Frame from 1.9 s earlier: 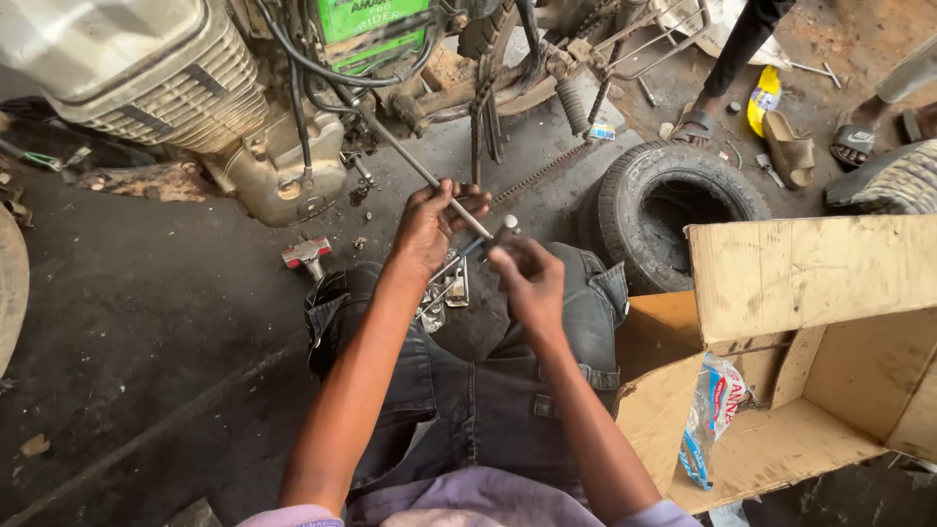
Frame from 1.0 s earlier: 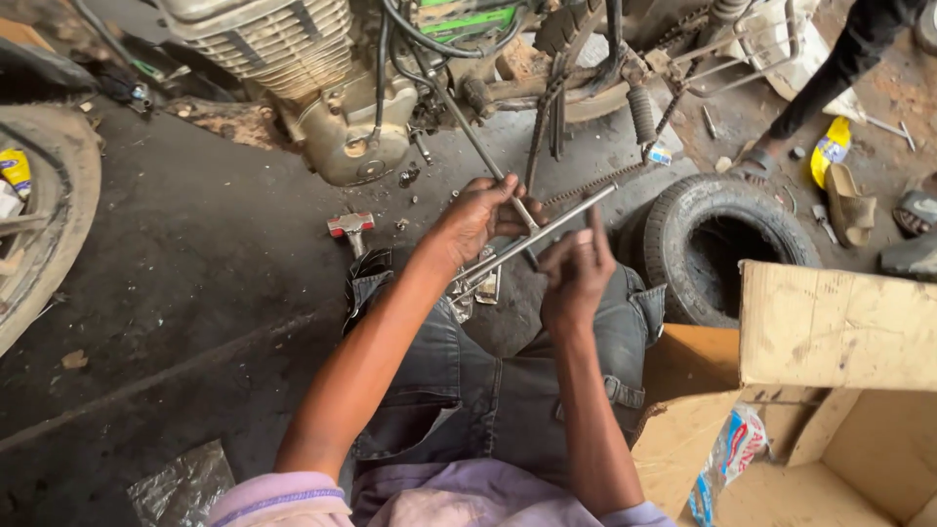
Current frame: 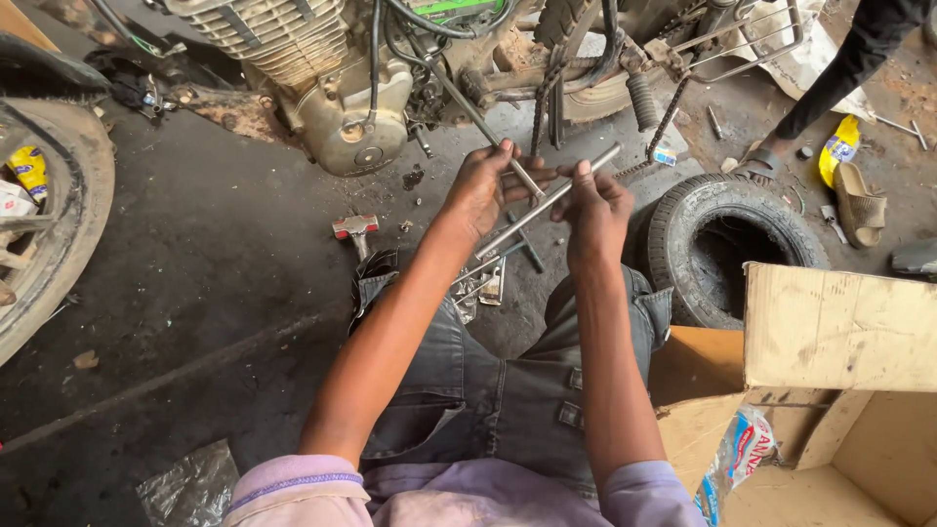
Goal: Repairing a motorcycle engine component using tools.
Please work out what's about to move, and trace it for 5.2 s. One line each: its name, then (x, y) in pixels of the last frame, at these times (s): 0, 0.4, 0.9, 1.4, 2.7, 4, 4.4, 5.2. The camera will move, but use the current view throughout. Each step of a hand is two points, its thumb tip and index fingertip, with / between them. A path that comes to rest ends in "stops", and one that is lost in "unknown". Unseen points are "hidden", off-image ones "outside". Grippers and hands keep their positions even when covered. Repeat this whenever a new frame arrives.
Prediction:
T-handle socket wrench: (493, 141) (509, 169) (500, 175) (487, 196) (431, 142) (428, 135) (433, 127) (427, 134)
left hand: (511, 140)/(520, 155) (528, 193)/(535, 201) (493, 164)/(500, 166) (462, 171)/(472, 167) (437, 145)/(455, 170) (445, 132)/(453, 154) (444, 126)/(452, 148) (435, 124)/(441, 150)
right hand: (582, 165)/(561, 173) (501, 274)/(493, 231) (788, 440)/(791, 434) (788, 369)/(790, 365) outside (508, 210)/(499, 198) (465, 238)/(455, 229) (489, 216)/(481, 206)

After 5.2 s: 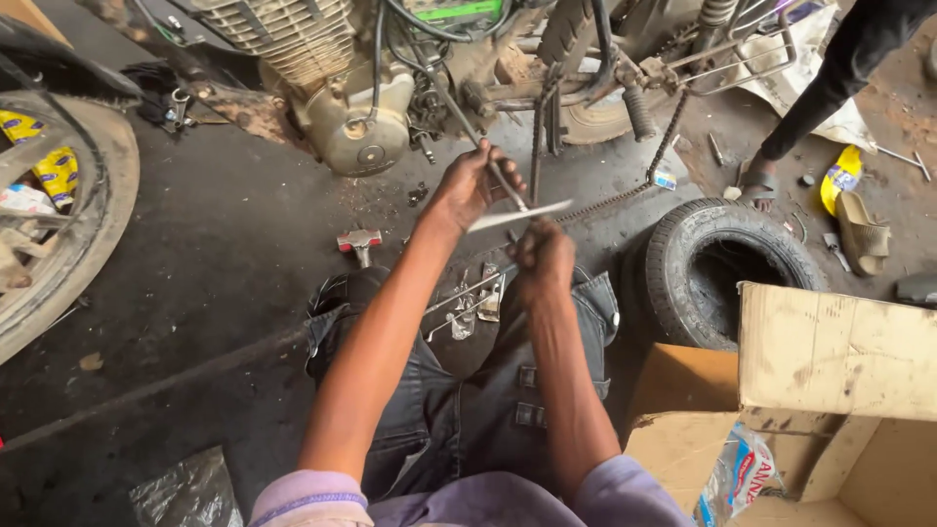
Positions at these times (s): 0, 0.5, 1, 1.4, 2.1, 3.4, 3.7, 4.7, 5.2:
T-handle socket wrench: (482, 146) (467, 165) (468, 168) (468, 174) (438, 160) (451, 162) stops
left hand: (489, 137)/(494, 162) (471, 147)/(477, 169) (460, 155)/(474, 171) (469, 167)/(476, 180) (441, 163)/(446, 169) (462, 170)/(470, 182) (462, 162)/(469, 173) (478, 190)/(484, 194) (479, 190)/(483, 204)
right hand: (539, 226)/(531, 216) (537, 236)/(533, 222) (502, 235)/(513, 220) (537, 224)/(515, 228) (499, 205)/(487, 212) (512, 215)/(500, 219) (518, 200)/(504, 207) (465, 255)/(457, 255) (465, 275)/(449, 246)

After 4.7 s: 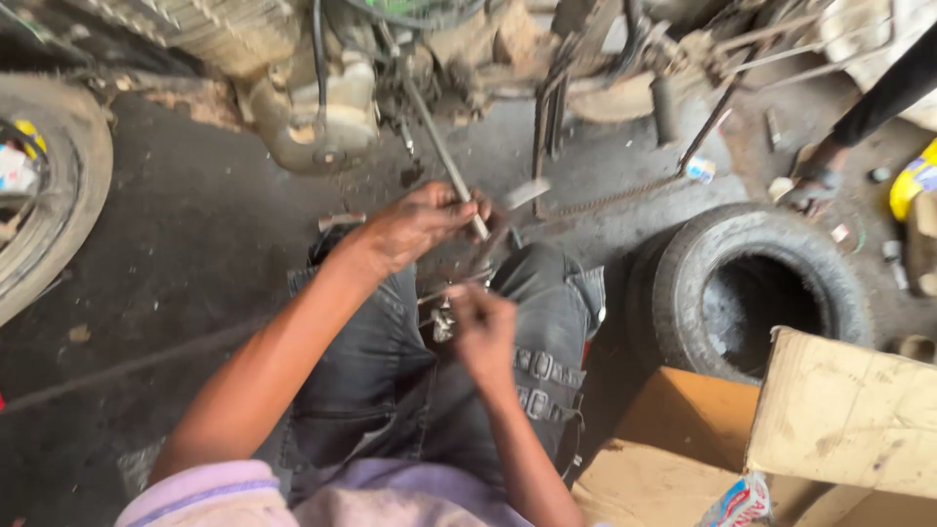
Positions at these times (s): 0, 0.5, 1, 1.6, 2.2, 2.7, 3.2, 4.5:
T-handle socket wrench: (451, 168) (452, 179) (454, 197) (495, 203) (480, 189) (470, 185) (473, 176) (460, 188)
left hand: (477, 211)/(485, 213) (479, 209)/(483, 225) (464, 216)/(470, 232) (494, 205)/(489, 218) (494, 197)/(500, 212) (484, 183)/(493, 198) (491, 177)/(498, 194) (462, 143)/(473, 153)
right hand: (461, 281)/(452, 279) (454, 315)/(437, 281) (450, 339)/(437, 316) (485, 349)/(472, 340) (531, 321)/(519, 309) (532, 315)/(560, 273) (534, 304)/(554, 257) (496, 362)/(464, 309)

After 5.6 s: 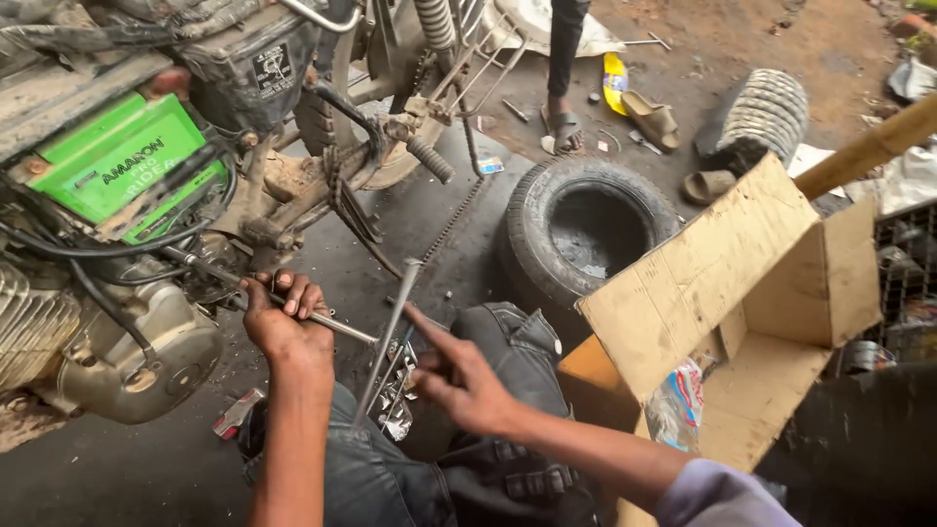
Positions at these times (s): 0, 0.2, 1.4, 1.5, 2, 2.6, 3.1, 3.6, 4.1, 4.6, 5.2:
T-handle socket wrench: (290, 303) (298, 305) (271, 323) (270, 323) (302, 337) (312, 346) (311, 344) (322, 341) (312, 349) (316, 355) (330, 366)
left hand: (240, 278)/(265, 278) (248, 275)/(272, 275) (239, 315)/(267, 314) (244, 316)/(271, 316) (273, 326)/(297, 328) (286, 337)/(309, 340) (288, 337)/(310, 339) (304, 333)/(323, 334) (300, 345)/(324, 342) (298, 349)/(324, 348) (313, 358)/(334, 359)
right hand: (422, 379)/(407, 314) (390, 435)/(356, 400) (175, 261)/(185, 260) (186, 257)/(192, 257) (168, 260)/(174, 250) (182, 243)/(178, 239) (187, 243)/(163, 248) (175, 265)/(157, 262) (196, 303)/(182, 292) (195, 309)/(185, 297) (201, 308)/(166, 245)

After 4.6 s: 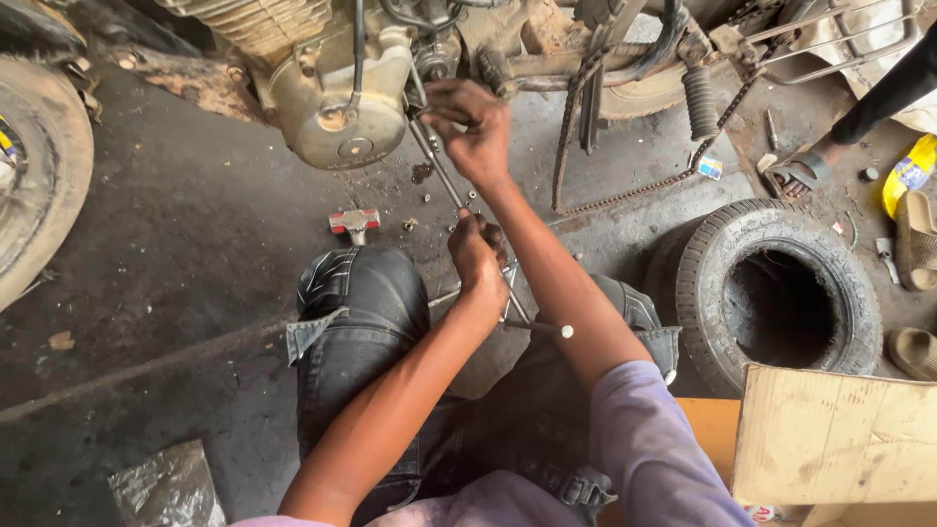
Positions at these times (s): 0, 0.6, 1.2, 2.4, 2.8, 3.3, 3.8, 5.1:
T-handle socket wrench: (471, 227) (472, 243) (480, 254) (476, 257) (476, 254) (473, 221) (473, 218) (467, 213)
long metal bolt: (419, 86) (429, 85) hidden (469, 66) (449, 49) (419, 48) hidden (411, 59)
left hand: (461, 210)/(481, 226) (463, 226)/(479, 241) (470, 238)/(485, 252) (468, 239)/(482, 253) (470, 236)/(483, 251) (470, 208)/(481, 217) (469, 204)/(481, 217) (463, 200)/(474, 212)
right hand: (424, 114)/(427, 97) (429, 116)/(452, 38) (467, 90)/(478, 70) (477, 83)/(476, 36) (467, 61)/(444, 8) (429, 74)/(433, 24) (440, 91)/(459, 56) (424, 80)/(432, 43)

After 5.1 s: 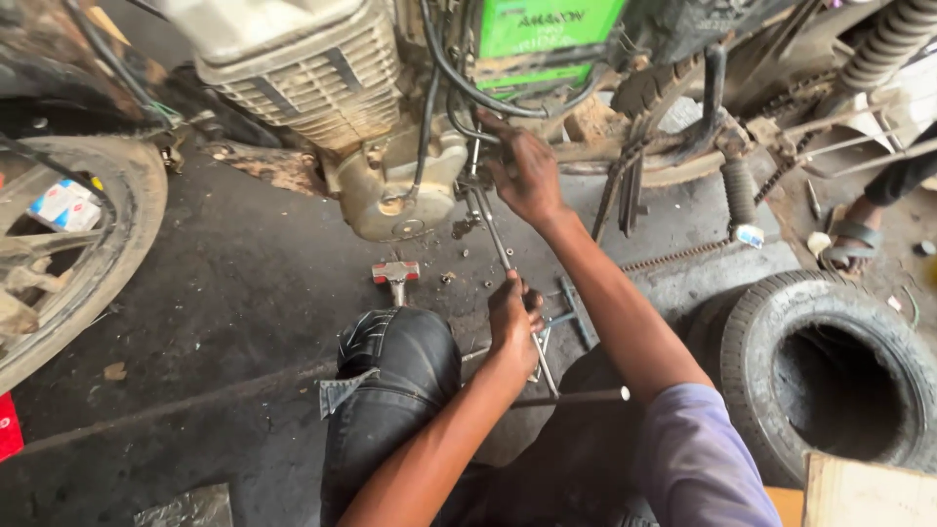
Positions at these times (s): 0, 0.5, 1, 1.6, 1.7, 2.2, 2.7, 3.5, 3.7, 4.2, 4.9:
T-handle socket wrench: (517, 290) (517, 293) (517, 297) (524, 293) (520, 292) (523, 292) (520, 299) (509, 302) (515, 305) (540, 271) (535, 290)
long metal bolt: (476, 149) (468, 161) (482, 157) (489, 149) (490, 143) (493, 141) hidden hidden hidden hidden hidden
left hand: (513, 277)/(523, 289) (513, 277)/(524, 289) (513, 282)/(527, 295) (520, 277)/(533, 292) (518, 278)/(530, 291) (520, 278)/(532, 291) (517, 281)/(527, 294) (500, 283)/(514, 298) (507, 287)/(521, 303) (532, 260)/(548, 285) (526, 273)/(543, 301)
right hand: (486, 167)/(498, 138) (461, 184)/(485, 138) (494, 184)/(500, 156) (491, 169)/(487, 120) (496, 165)/(492, 119) (500, 158)/(491, 117) (488, 159)/(505, 136) (492, 162)/(519, 143) (499, 158)/(527, 150) (569, 215)/(584, 212) (589, 432)/(574, 385)

